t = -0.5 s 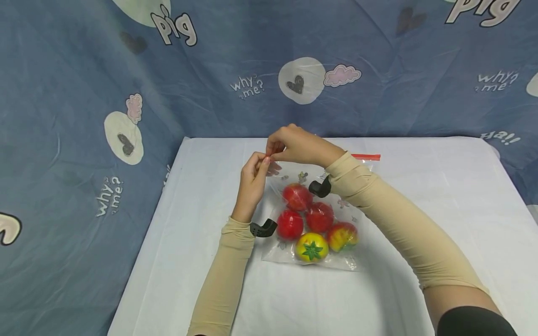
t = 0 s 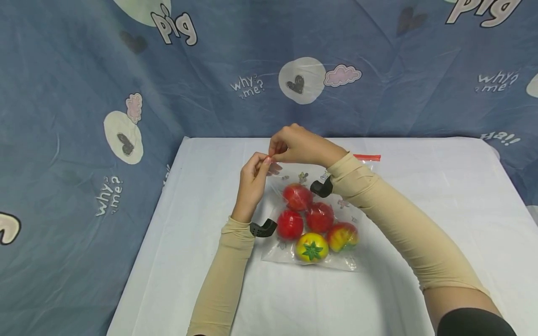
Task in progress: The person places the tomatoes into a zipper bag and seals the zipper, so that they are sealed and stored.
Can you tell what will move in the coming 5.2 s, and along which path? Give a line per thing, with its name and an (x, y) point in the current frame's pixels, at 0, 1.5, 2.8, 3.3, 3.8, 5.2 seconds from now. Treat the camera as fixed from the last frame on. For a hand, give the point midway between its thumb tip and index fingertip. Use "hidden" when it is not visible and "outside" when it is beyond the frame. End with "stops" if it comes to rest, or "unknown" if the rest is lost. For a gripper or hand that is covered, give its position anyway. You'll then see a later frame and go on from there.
right hand: (265, 160) (268, 163) (275, 163) (278, 163) (281, 163) (288, 164)

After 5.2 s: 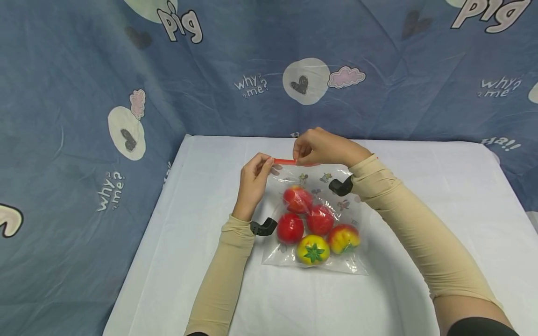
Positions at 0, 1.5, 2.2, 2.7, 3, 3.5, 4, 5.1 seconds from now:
right hand: (290, 164) (292, 164) (296, 165) (301, 164) (304, 164) (309, 163) (312, 163) (322, 162)

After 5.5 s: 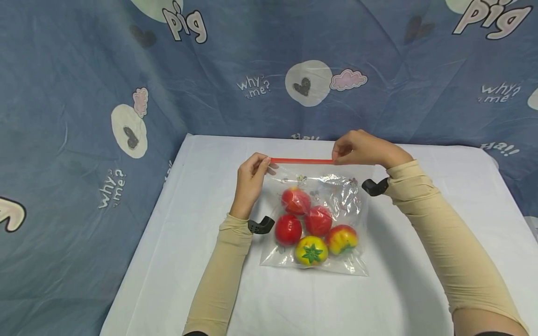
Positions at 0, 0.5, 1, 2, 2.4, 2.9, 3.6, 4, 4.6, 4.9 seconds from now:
clear zipper bag of tomatoes: (317, 216) (316, 216) (315, 216) (312, 216) (310, 216) (309, 216) (309, 218) (309, 220) stops
right hand: (328, 163) (331, 163) (336, 163) (345, 164) (347, 165) (350, 164) (348, 169) (345, 172) (340, 174) (339, 175)

